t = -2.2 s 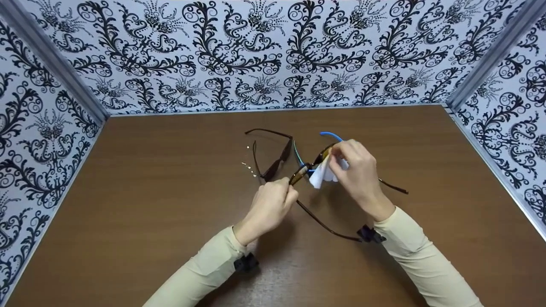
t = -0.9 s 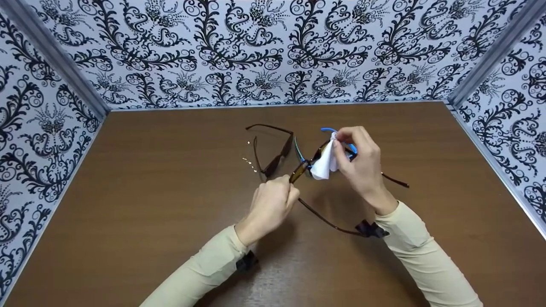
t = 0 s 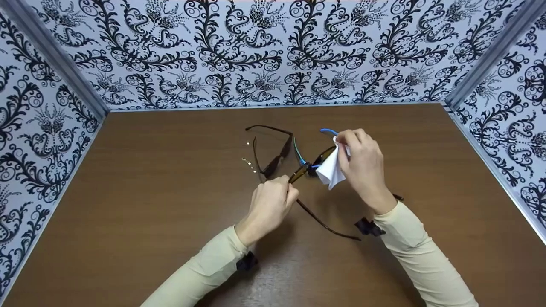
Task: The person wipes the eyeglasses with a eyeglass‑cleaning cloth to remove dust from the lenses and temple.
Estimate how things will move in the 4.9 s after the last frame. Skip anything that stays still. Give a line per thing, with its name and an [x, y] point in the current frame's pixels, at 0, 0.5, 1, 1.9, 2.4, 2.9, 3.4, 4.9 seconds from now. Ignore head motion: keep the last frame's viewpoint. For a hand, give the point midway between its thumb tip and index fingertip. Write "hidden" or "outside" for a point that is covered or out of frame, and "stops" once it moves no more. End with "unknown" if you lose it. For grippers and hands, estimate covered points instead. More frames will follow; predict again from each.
tortoiseshell sunglasses with amber lenses: [310, 166] [307, 166] [330, 159] [306, 167] [298, 156] [276, 149] [271, 145] [295, 150]
white cleaning cloth: [331, 170] [318, 171] [290, 172] [315, 190] [326, 175] [365, 150] [343, 176] [332, 160]
left hand: [290, 195] [291, 192] [295, 192] [289, 191] [274, 184] [252, 176] [249, 174] [270, 179]
right hand: [340, 144] [317, 154] [293, 177] [311, 162] [332, 154] [381, 135] [354, 158] [342, 150]

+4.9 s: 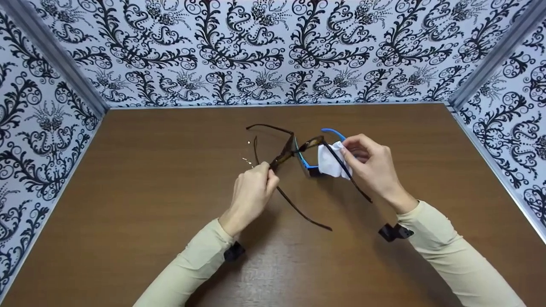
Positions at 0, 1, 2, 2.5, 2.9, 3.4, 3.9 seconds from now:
tortoiseshell sunglasses with amber lenses: [296, 151] [265, 138] [284, 145] [297, 156] [304, 166] [305, 166] [297, 159]
white cleaning cloth: [334, 161] [337, 196] [332, 179] [330, 177] [328, 173] [330, 180] [334, 194]
left hand: [271, 180] [246, 167] [257, 178] [271, 185] [277, 194] [282, 192] [274, 185]
right hand: [344, 152] [348, 184] [341, 167] [339, 163] [340, 159] [343, 167] [343, 181]

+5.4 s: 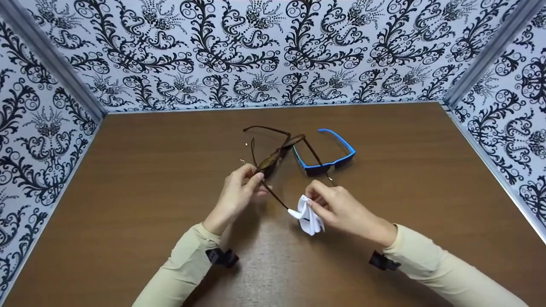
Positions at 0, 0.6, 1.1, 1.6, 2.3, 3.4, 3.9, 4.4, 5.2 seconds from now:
tortoiseshell sunglasses with amber lenses: [282, 151] [292, 153] [299, 158] [305, 159] [295, 153] [278, 142] [282, 146] [294, 152] [301, 152]
white cleaning cloth: [308, 216] [290, 211] [285, 198] [288, 191] [296, 213] [304, 232] [298, 221] [291, 214] [284, 207]
left hand: [264, 179] [271, 180] [276, 182] [282, 182] [275, 181] [261, 172] [266, 176] [279, 182] [284, 183]
right hand: [309, 202] [295, 200] [288, 190] [291, 182] [300, 206] [310, 217] [299, 208] [291, 193] [289, 187]

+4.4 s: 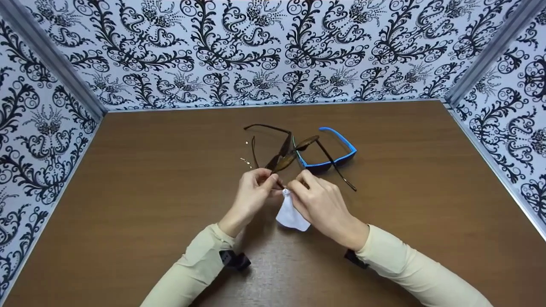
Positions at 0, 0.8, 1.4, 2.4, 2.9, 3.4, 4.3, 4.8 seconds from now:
tortoiseshell sunglasses with amber lenses: [295, 151] [302, 151] [285, 145] [210, 127] [181, 128] [211, 144] [216, 164] [217, 168]
white cleaning cloth: [292, 213] [286, 206] [297, 220] [325, 196] [330, 196] stops
left hand: [280, 181] [285, 181] [269, 175] [199, 161] [165, 160] [189, 174] [196, 186] [197, 190]
right hand: [293, 192] [290, 186] [304, 202] [340, 186] [346, 187] stops

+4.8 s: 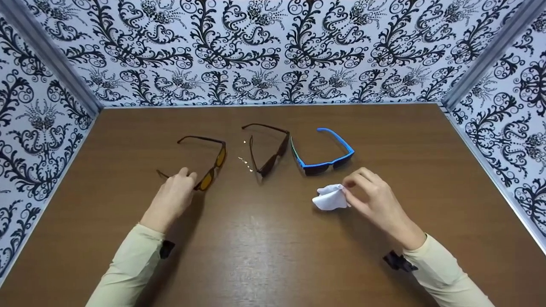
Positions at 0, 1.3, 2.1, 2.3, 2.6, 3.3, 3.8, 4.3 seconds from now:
dark brown sunglasses with dark lenses: [276, 155] [276, 155] [283, 146] [282, 135] [282, 135] [303, 147] [305, 151] [303, 155]
white cleaning cloth: [329, 198] [330, 196] [330, 197] [329, 198] [329, 197] [312, 174] [311, 178] [311, 185]
left hand: [194, 189] [263, 173] [270, 167] [270, 163] [270, 169] [285, 186] [286, 193] [292, 194]
right hand: [346, 190] [344, 187] [343, 189] [342, 189] [339, 186] [315, 158] [308, 165] [308, 174]

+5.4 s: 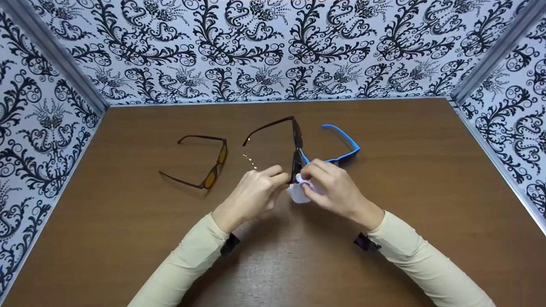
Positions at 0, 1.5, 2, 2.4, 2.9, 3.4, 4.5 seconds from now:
dark brown sunglasses with dark lenses: [297, 148] [307, 158] [301, 153] [306, 158] [312, 164] [308, 163] [322, 181]
white cleaning cloth: [299, 190] [312, 180] [302, 194] [311, 185] [316, 187] [312, 198] [333, 165]
left hand: [290, 188] [293, 197] [287, 195] [293, 197] [294, 204] [294, 202] [301, 219]
right hand: [304, 181] [313, 170] [310, 183] [310, 181] [316, 177] [313, 184] [335, 152]

